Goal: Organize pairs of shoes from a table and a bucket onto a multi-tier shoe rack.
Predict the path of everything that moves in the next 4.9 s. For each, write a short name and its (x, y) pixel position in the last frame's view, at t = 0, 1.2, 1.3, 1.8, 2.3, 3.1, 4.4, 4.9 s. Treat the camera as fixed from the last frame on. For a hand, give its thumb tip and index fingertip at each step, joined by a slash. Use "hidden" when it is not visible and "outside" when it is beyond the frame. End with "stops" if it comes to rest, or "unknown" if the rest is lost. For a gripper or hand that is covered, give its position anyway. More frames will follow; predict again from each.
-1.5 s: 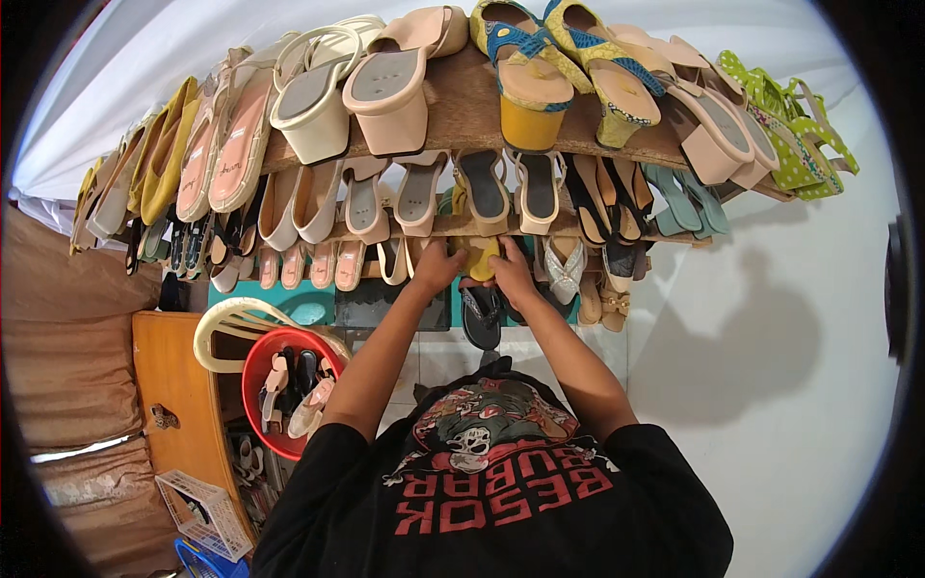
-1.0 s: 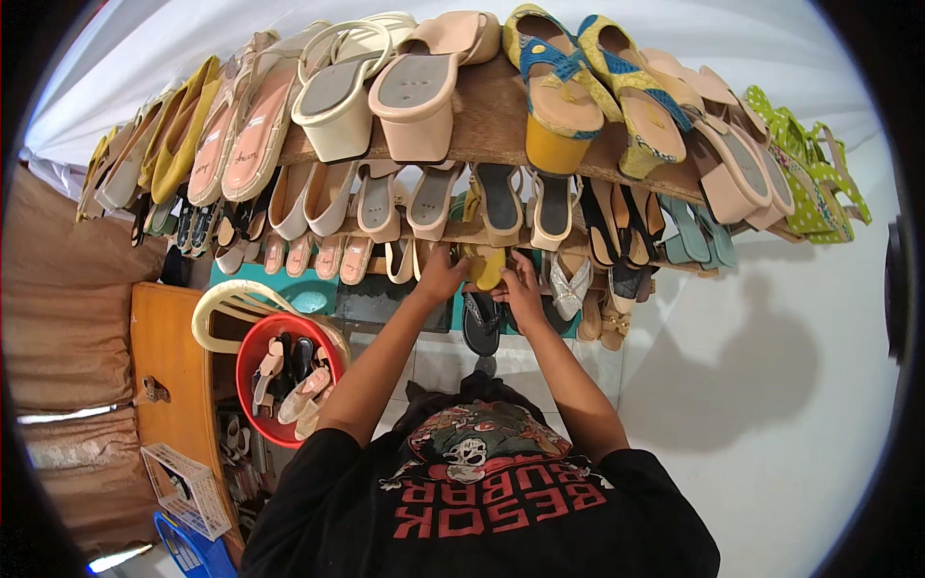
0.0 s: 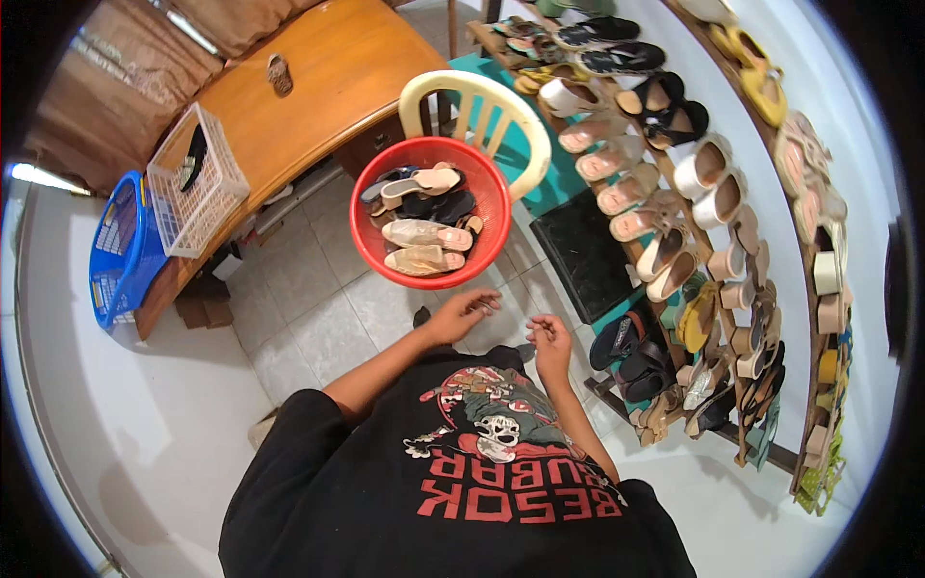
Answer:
cream satin mule: (428, 234) (428, 234) (427, 242) (440, 221) (465, 184) (442, 153) (438, 145) (436, 153)
cream satin mule: (423, 260) (418, 265) (419, 271) (434, 258) (481, 201) (495, 225) (438, 182) (437, 190)
left hand: (483, 311)/(497, 294) (396, 243)/(375, 236) (397, 245)/(380, 240) (402, 220)/(413, 222) (413, 198)/(438, 180) (389, 124)/(415, 130) (416, 85)/(452, 116) (423, 114)/(452, 129)
right hand: (537, 326)/(536, 319) (426, 270)/(440, 262) (420, 273)/(440, 268) (449, 255)/(456, 267) (475, 204)/(489, 195) (467, 246)/(517, 229) (433, 228)/(469, 186) (433, 217)/(475, 190)

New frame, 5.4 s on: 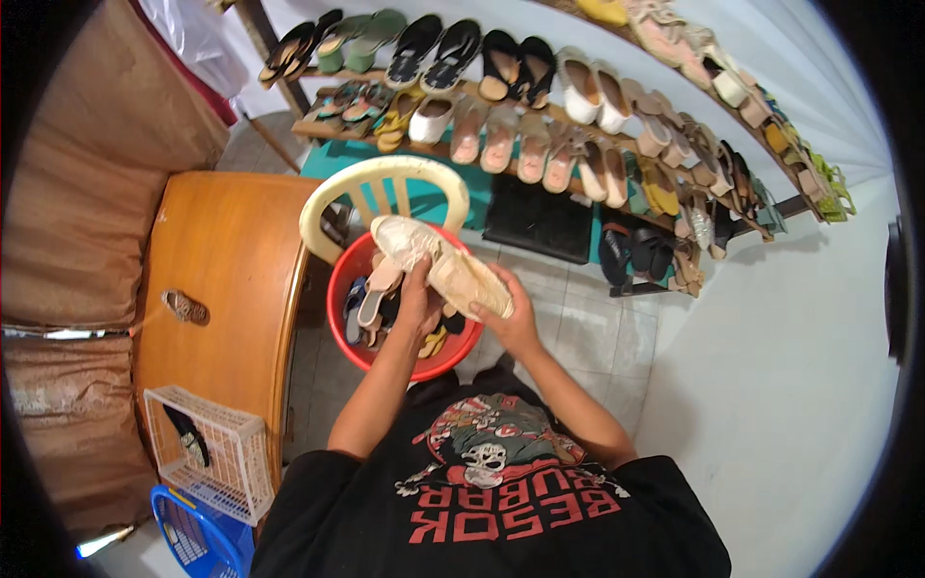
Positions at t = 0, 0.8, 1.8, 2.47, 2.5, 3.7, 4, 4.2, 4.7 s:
cream satin mule: (412, 246) (433, 283) (505, 216) (622, 171) (623, 170) (612, 175) stops
cream satin mule: (468, 283) (488, 311) (519, 268) (624, 210) (625, 208) (613, 192) stops
left hand: (422, 255)/(439, 247) (454, 294)/(431, 278) (517, 272)/(493, 236) (610, 204)/(590, 179) (612, 194)/(593, 173) (609, 168)/(590, 167) (594, 161)/(581, 163) (596, 162)/(584, 166) (589, 167)/(578, 161)
right hand: (475, 302)/(489, 266) (490, 321)/(477, 296) (525, 280)/(523, 272) (610, 213)/(614, 201) (610, 207)/(616, 196) (603, 180)/(611, 178) (610, 185)/(616, 177) (614, 193)/(618, 183) (618, 194)/(618, 184)

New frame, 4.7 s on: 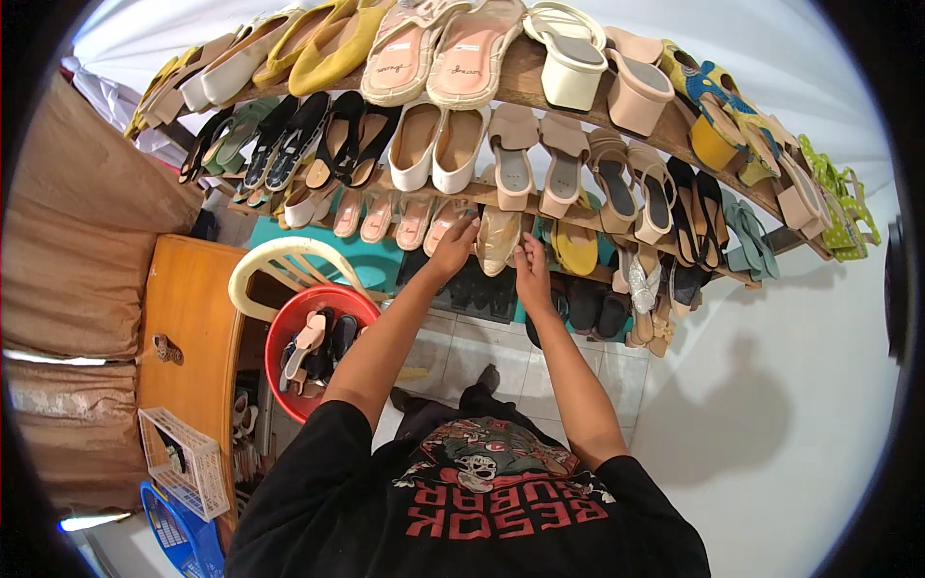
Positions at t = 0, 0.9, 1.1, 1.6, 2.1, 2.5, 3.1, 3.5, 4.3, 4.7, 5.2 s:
black slingback flat with tan insole: hidden hidden hidden hidden hidden hidden (340, 332) (340, 332) (339, 371) (341, 375) (317, 350)
black slingback flat with tan insole: hidden (367, 355) (367, 355) (367, 355) (367, 355) (367, 355) (367, 355) (367, 355) (378, 352) (377, 353) (323, 355)
left hand: (477, 222)/(476, 213) (352, 390)/(356, 380) (319, 408)/(319, 396) (310, 435)/(312, 427) (297, 387)/(289, 379) (315, 382)/(307, 369) (303, 371)/(291, 358) (304, 367)/(281, 349) (329, 389)/(320, 373) (322, 377)/(323, 377) (282, 345)/(301, 339)
right hand: (517, 250)/(525, 235) (424, 392)/(424, 372) (371, 400)/(368, 381) (376, 410)/(378, 408) (330, 376)/(339, 380) (313, 367)/(335, 361) (350, 367)/(356, 352) (360, 385)/(375, 372) (376, 375)/(393, 353) (381, 369)/(390, 351) (328, 349)/(330, 340)

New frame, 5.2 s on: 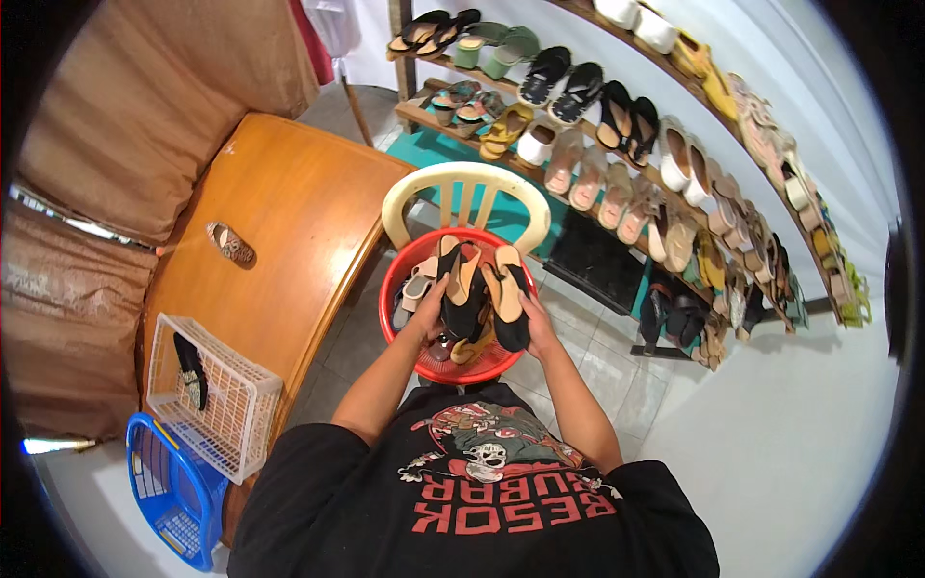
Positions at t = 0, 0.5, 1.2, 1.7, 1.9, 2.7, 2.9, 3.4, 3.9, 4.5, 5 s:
black slingback flat with tan insole: (462, 293) (487, 323) (496, 306) (506, 274) (511, 268) (528, 271) (539, 284) (507, 299) (493, 330) (559, 312) (581, 277)
black slingback flat with tan insole: (507, 298) (513, 295) (526, 319) (571, 276) (582, 276) (576, 276) (572, 284) (536, 295) (511, 323) (582, 315) (603, 276)
left hand: (452, 276)/(466, 277) (484, 282)/(509, 290) (487, 266)/(518, 285) (485, 241)/(523, 249) (476, 236)/(525, 238) (510, 235)/(549, 236) (525, 243)/(557, 255) (497, 284)/(521, 282) (487, 314)/(492, 317) (555, 330)/(553, 298) (574, 294)/(567, 267)
right hand: (520, 293)/(510, 286) (519, 286)/(527, 263) (536, 304)/(549, 286) (588, 296)/(614, 286) (594, 294)/(624, 290) (553, 319)/(595, 294) (548, 339)/(594, 282) (554, 310)/(554, 286) (494, 342)/(507, 320) (553, 343)/(560, 341) (579, 304)/(587, 301)

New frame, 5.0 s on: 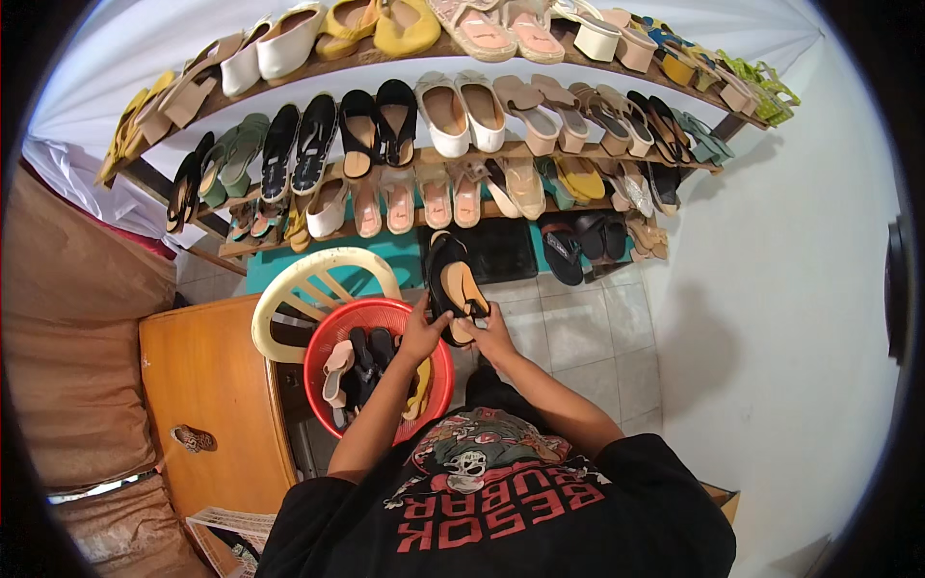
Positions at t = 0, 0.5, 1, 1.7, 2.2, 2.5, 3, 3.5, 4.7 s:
black slingback flat with tan insole: (445, 293) (459, 213) (456, 196) stops
black slingback flat with tan insole: (460, 283) (471, 197) (473, 187) (462, 181) (459, 183) (463, 183) (456, 180) stops
left hand: (448, 314)/(431, 291) (451, 222)/(434, 203) (448, 197)/(430, 186) (454, 213)/(430, 195) (455, 222)/(438, 201) (453, 216)/(436, 201) (452, 236)/(437, 214) (449, 377)/(447, 365) (408, 421)/(404, 413)
right hand: (460, 319)/(471, 307) (468, 236)/(475, 226) (459, 210)/(471, 194) (459, 211)/(470, 193) (460, 217)/(468, 202) (462, 219)/(461, 206) (464, 227)/(480, 197) (497, 334)/(494, 299) (446, 397)/(442, 393)

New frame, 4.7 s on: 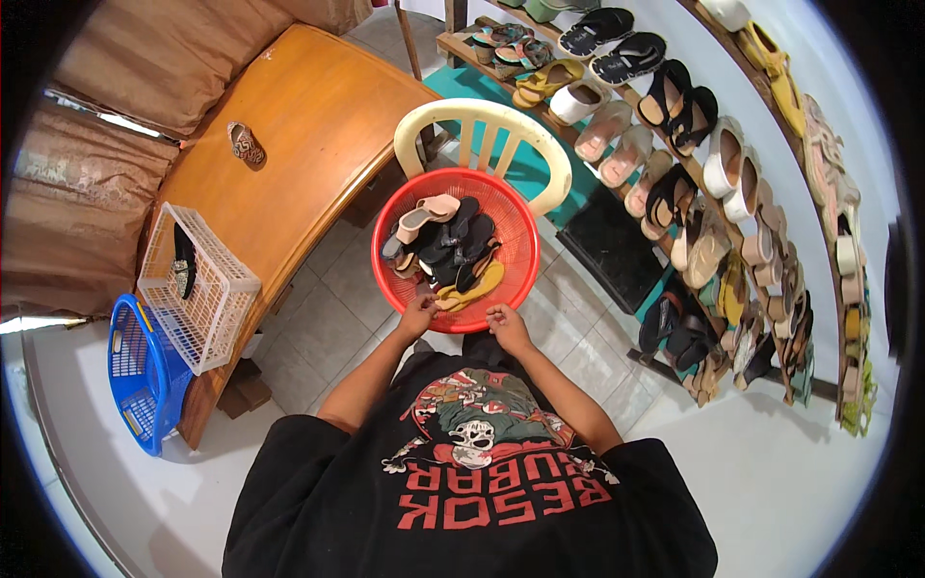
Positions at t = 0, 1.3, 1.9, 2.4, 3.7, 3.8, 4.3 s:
black flip-flop: (451, 233) (475, 256) (456, 240) (434, 199) (450, 175) (453, 164) (451, 148)
black flip-flop: (468, 247) (492, 243) (488, 229) (487, 245) (477, 249) (481, 234) (489, 219)
left hand: (439, 304)/(441, 294) (472, 256)/(479, 243) (458, 269)/(450, 231) (407, 180)/(433, 180) (446, 147)/(481, 158) (444, 134)/(482, 145) (445, 112)/(488, 130)
right hand: (488, 319)/(488, 313) (494, 248)/(493, 254) (502, 236)/(494, 233) (511, 238)/(500, 232) (494, 266)/(507, 245) (498, 269)/(527, 244) (525, 246)/(534, 240)

